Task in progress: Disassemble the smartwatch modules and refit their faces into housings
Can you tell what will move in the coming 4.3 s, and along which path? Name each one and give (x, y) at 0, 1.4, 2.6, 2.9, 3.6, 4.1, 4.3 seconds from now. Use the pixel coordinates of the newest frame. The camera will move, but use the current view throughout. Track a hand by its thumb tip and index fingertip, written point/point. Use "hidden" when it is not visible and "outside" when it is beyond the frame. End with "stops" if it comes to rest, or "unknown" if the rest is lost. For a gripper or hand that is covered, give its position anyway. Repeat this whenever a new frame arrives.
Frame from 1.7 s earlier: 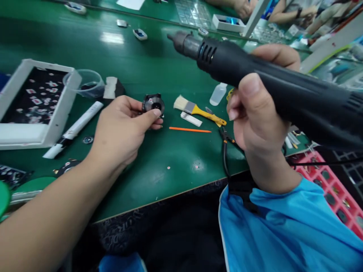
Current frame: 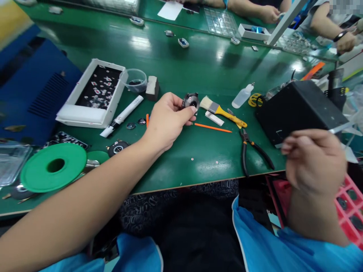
round black smartwatch body: (191, 102) (193, 113) (196, 115) (199, 117) stops
small white-wrapped metal pry blade: (214, 118) (206, 115) (221, 106) (222, 111) (209, 113) (212, 111) (213, 112)
left hand: (195, 110)/(183, 106) (196, 123)/(184, 119) (203, 126)/(204, 107) (208, 130)/(207, 110) (212, 132)/(204, 116) (218, 131)/(206, 118) (218, 128)/(205, 120)
right hand: (288, 140)/(293, 138) (207, 121)/(198, 112) (213, 105)/(221, 105) (212, 105)/(215, 94) (202, 116)/(205, 111) (204, 114)/(205, 112) (206, 115)/(205, 113)

